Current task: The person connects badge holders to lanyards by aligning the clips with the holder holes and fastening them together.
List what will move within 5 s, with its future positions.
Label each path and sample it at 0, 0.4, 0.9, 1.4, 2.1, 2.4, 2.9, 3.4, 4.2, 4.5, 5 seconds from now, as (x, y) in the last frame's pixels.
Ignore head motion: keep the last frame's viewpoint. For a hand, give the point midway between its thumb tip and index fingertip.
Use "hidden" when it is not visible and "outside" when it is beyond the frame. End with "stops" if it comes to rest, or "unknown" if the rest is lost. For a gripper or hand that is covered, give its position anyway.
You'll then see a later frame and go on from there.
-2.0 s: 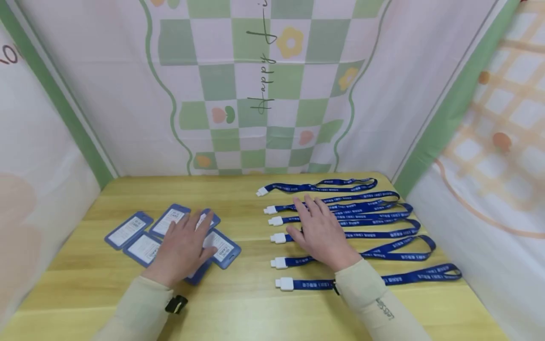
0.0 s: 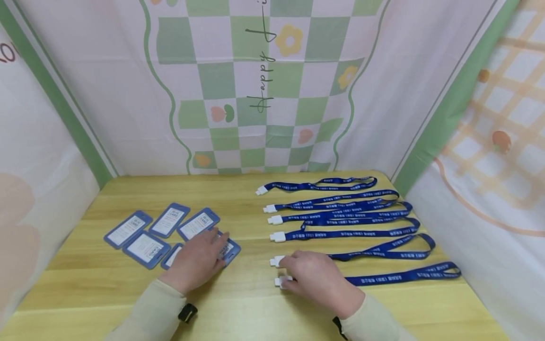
blue badge holder: (221, 247) (221, 247) (221, 247) (220, 247) (222, 248) (224, 250) (227, 254) (229, 259) (232, 263) stops
left hand: (239, 248) (239, 249) (241, 251) (241, 254) (242, 259) (244, 260) (242, 259) (245, 264) (248, 270) stops
right hand: (292, 275) (294, 282) (295, 286) (295, 284) stops

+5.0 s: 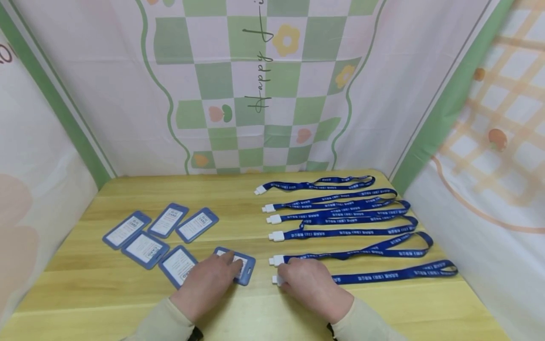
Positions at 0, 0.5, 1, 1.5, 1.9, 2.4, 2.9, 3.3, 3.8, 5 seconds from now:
blue badge holder: (232, 266) (233, 266) (233, 267) (234, 270) (234, 271) (234, 273) (236, 274) (237, 276) stops
right hand: (292, 280) (292, 279) (292, 277) (291, 277) (291, 277) (289, 275) (288, 275) (286, 274) (284, 275) (281, 276)

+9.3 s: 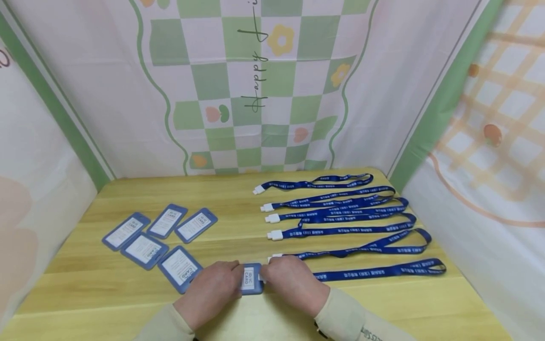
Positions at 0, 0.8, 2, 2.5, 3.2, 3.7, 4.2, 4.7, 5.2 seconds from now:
right hand: (275, 276) (278, 276) (282, 280) (282, 281) (283, 282) (282, 271) (284, 259) stops

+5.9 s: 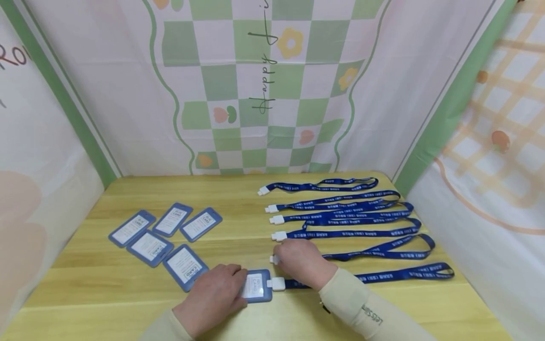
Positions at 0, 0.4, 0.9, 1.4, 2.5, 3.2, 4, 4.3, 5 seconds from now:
blue badge holder: (186, 267) (186, 267) (186, 267) (186, 267) (185, 266) (188, 265) (192, 264) stops
blue lanyard with white clip: (355, 255) (352, 255) (348, 255) (344, 254) (339, 255) (335, 255) (333, 255) (331, 255) (328, 255)
left hand: (258, 288) (255, 285) (244, 280) (228, 275) (208, 271) (211, 273) (212, 269) (215, 270) (217, 266)
right hand: (290, 262) (287, 262) (284, 262) (281, 261) (277, 262) (273, 260) (269, 261) (268, 262) (263, 262)

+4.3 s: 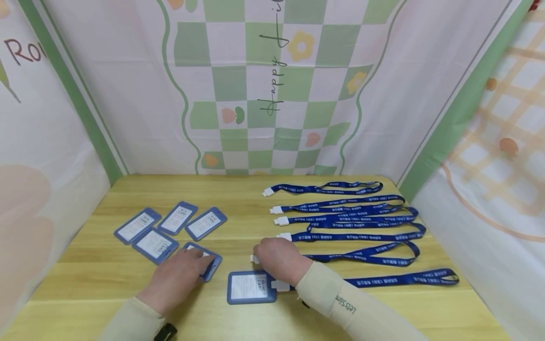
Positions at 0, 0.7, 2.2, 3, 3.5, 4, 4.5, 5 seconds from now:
blue lanyard with white clip: (336, 258) (333, 257) (326, 256) (325, 257) (323, 256) (320, 256) (318, 257) (316, 258)
left hand: (220, 270) (222, 266) (222, 262) stops
right hand: (272, 263) (268, 263) (259, 263) (259, 265) (258, 264) (252, 262) stops

